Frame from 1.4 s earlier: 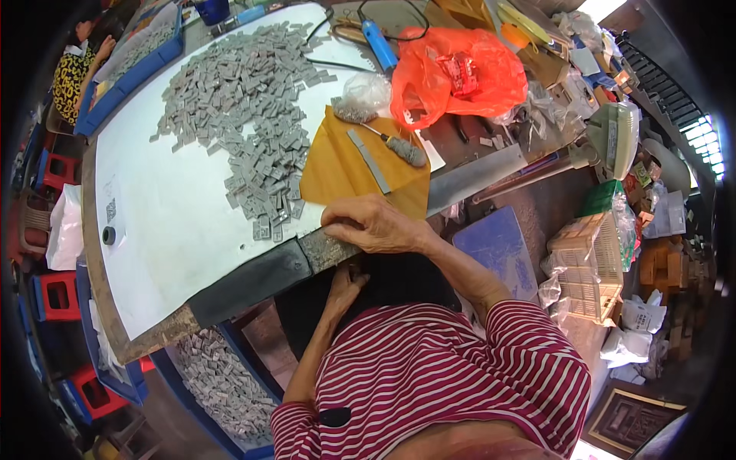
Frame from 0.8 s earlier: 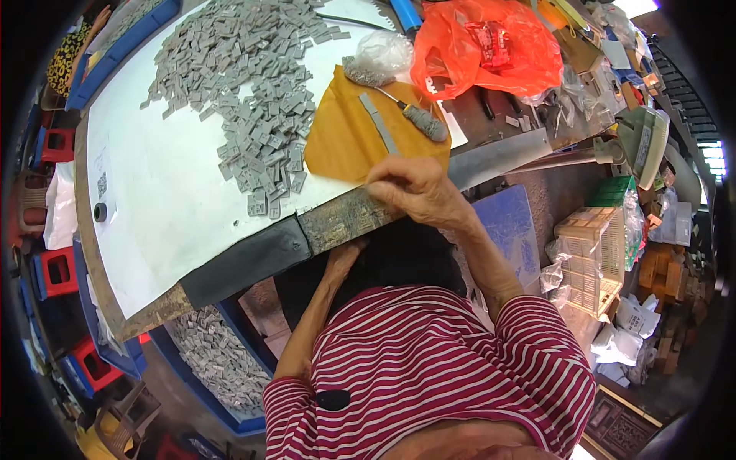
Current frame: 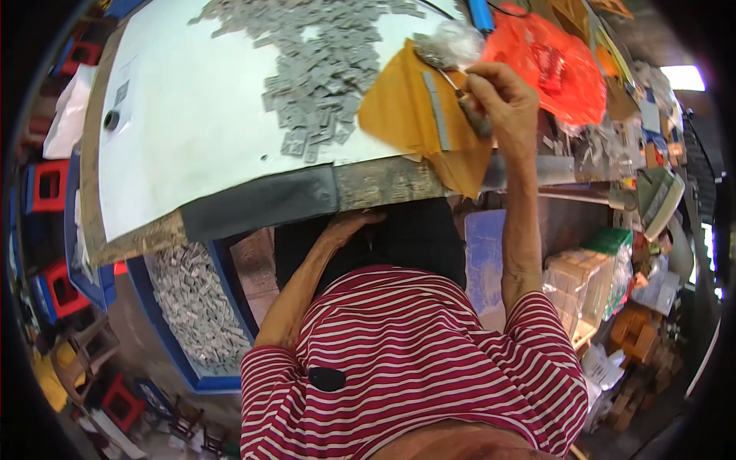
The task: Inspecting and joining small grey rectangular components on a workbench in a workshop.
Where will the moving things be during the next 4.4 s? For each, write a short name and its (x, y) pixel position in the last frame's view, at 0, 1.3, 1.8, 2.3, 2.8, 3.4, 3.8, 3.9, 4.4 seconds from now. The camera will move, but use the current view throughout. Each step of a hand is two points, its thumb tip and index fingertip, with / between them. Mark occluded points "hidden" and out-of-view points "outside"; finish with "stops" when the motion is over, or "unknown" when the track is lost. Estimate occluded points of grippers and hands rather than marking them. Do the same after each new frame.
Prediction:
left hand: (381, 211)/(380, 202) (370, 244)/(370, 235) (369, 240)/(369, 232) (368, 239)/(369, 231) (367, 237)/(367, 229) (371, 244)/(372, 235) (368, 257)/(370, 245) (361, 259)/(365, 245) (293, 149)/(288, 140)
right hand: (473, 79)/(467, 73) (449, 104)/(446, 98) (428, 67)/(427, 62) (430, 69)/(426, 63) (430, 68)/(425, 63) (432, 69)/(427, 62) (435, 69)/(430, 61) (437, 70)/(432, 62) (399, 128)/(397, 127)

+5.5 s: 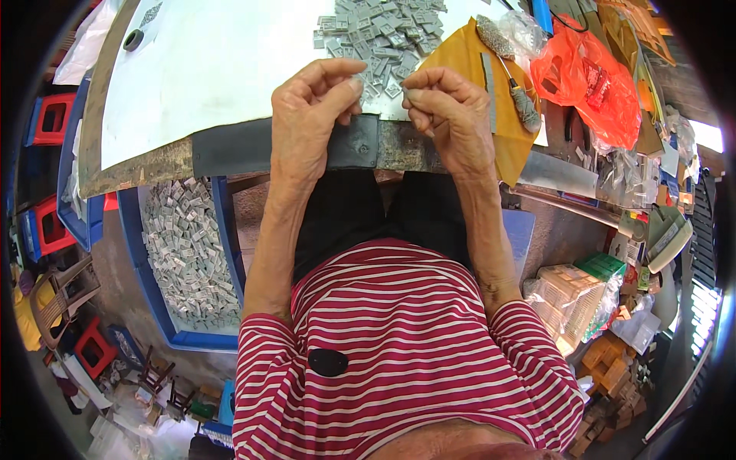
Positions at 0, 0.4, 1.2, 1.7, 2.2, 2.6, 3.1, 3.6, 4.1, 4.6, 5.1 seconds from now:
small grey rectangular piece: (360, 79) (373, 85) (397, 99) (396, 117) (394, 132) (393, 126) (382, 115) (382, 123) (372, 105) (346, 88) (256, 7)
left hand: (359, 83)/(361, 70) (366, 86)/(370, 76) (383, 108)/(382, 98) (382, 129)/(389, 123) (378, 139)/(382, 134) (379, 134)/(384, 126) (379, 130)/(380, 110) (377, 131)/(380, 116) (365, 114)/(363, 96) (339, 100)/(333, 83) (250, 12)/(247, 8)
right hand: (415, 92)/(407, 82) (415, 94)/(407, 84) (417, 97)/(411, 87) (407, 119)/(403, 108) (405, 131)/(402, 121) (401, 124)/(401, 118) (399, 115)/(399, 109) (396, 119)/(395, 116) (391, 104)/(385, 96) (362, 90)/(357, 79) (410, 110)/(403, 89)

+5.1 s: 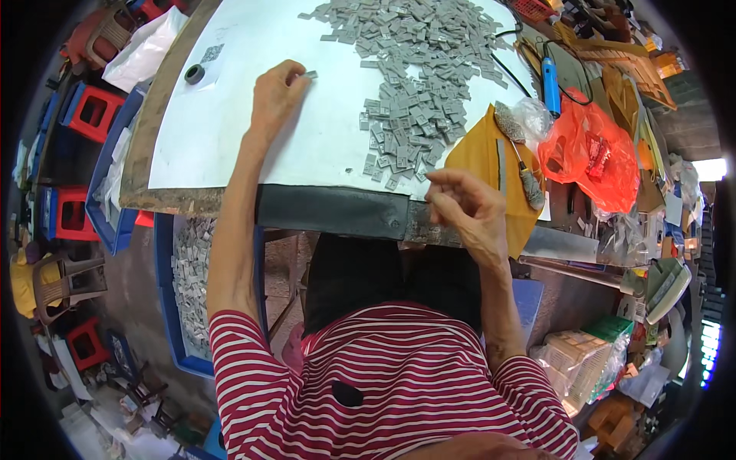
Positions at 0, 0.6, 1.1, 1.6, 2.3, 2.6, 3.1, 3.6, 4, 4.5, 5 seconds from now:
small grey rectangular piece: (311, 75) (288, 66) hidden hidden hidden (284, 68) stops
small grey rectangular piece: hidden hidden (313, 37) (325, 43) (345, 59) (357, 91) (404, 138) (444, 178) (436, 183) (435, 188) (435, 190)
tiny metal clip: hidden hidden hidden hidden hidden hidden hidden (468, 177) (445, 185) hidden hidden
left hand: (307, 80)/(304, 74) (285, 69)/(282, 62) (312, 40)/(311, 34) (316, 46)/(314, 40) (335, 62)/(332, 59) (346, 92)/(343, 85) (393, 136)/(393, 126) (433, 175)/(436, 162) (425, 185)/(430, 171) (425, 190)/(430, 176) (425, 192)/(429, 178)
right hand: (436, 195)/(432, 176) (495, 193)/(494, 179) (518, 177)/(515, 167) (513, 149)/(510, 145) (504, 141)/(507, 137) (504, 141)/(506, 136) (509, 139)/(508, 137) (479, 178)/(474, 186) (454, 186)/(452, 194) (447, 188)/(451, 198) (445, 186)/(442, 185)

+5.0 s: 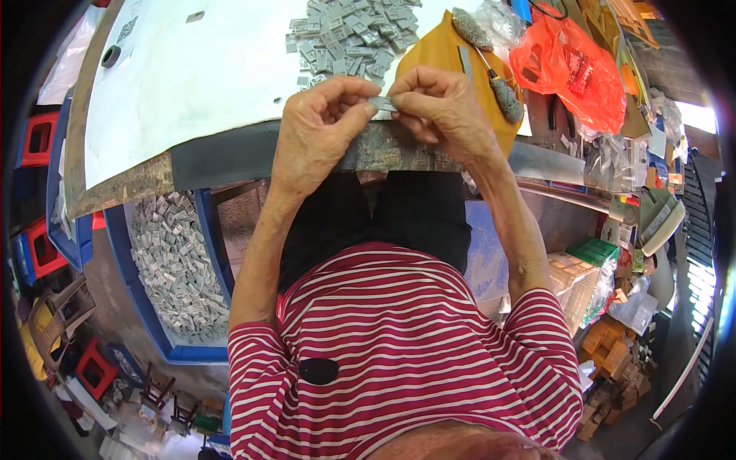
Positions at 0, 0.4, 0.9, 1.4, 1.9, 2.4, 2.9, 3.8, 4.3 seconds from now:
small grey rectangular piece: (383, 105) (353, 85) (202, 34) (202, 23) (199, 1) stops
small grey rectangular piece: hidden hidden hidden hidden hidden hidden hidden (316, 24) (311, 49)
tiny metal clip: hidden hidden hidden hidden hidden hidden hidden (458, 47) (422, 79)
left hand: (370, 108)/(373, 93) (335, 89)/(333, 76) (197, 38)/(193, 35) (195, 27)/(192, 22) (195, 2)/outside (195, 9)/(196, 1) (275, 25)/(284, 16) (313, 31)/(312, 17) (309, 50)/(307, 44)
right hand: (396, 99)/(392, 98) (383, 80)/(372, 81) (418, 100)/(403, 95) (431, 132)/(420, 124) (502, 83)/(493, 80) (468, 52)/(467, 45) (469, 53)/(469, 48) (475, 55)/(471, 59) (437, 83)/(429, 79)

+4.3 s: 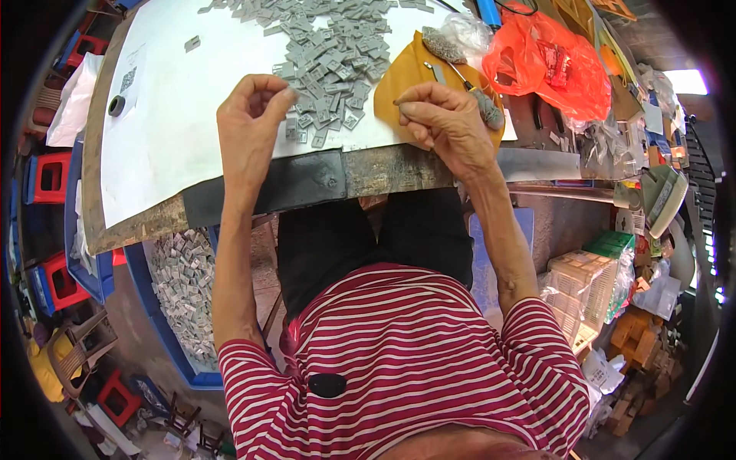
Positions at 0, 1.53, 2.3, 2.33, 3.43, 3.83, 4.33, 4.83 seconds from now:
small grey rectangular piece: (292, 91) (343, 142) (232, 77) (222, 73) (197, 53) (192, 55) stops
left hand: (291, 92)/(288, 87) (338, 144)/(340, 130) (237, 88)/(234, 82) (226, 83)/(223, 77) (190, 59)/(187, 55) (189, 62)/(183, 54) (206, 73)/(208, 60) (277, 79)/(282, 66)
right hand: (409, 105)/(402, 102) (359, 137)/(354, 134) (367, 117)/(357, 114) (371, 118)/(360, 115) (436, 64)/(435, 58) (429, 65)/(433, 61) (430, 61)/(434, 58) (429, 61)/(426, 65)

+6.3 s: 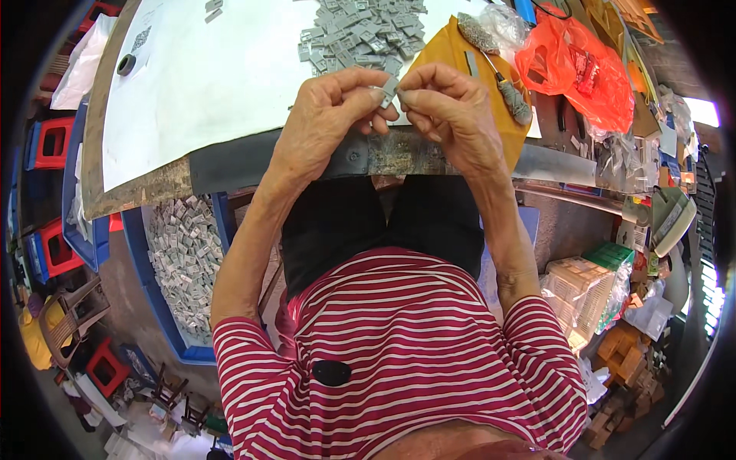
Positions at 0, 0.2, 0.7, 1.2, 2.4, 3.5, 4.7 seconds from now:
small grey rectangular piece: (389, 91) (389, 103) (382, 107) (386, 111) (339, 87) (219, 12) (210, 14)
tiny metal clip: (398, 92) (395, 95) (389, 106) hidden hidden hidden hidden
left hand: (376, 90)/(390, 81) (385, 98)/(400, 85) (374, 93)/(375, 95) (374, 97)/(373, 103) (332, 94)/(329, 81) (217, 17)/(209, 17) (288, 38)/(292, 30)
right hand: (411, 94)/(404, 88) (408, 97)/(401, 91) (400, 109)/(396, 101) (395, 114)/(395, 104) (386, 93)/(374, 88) (437, 143)/(425, 132) (479, 55)/(478, 52)

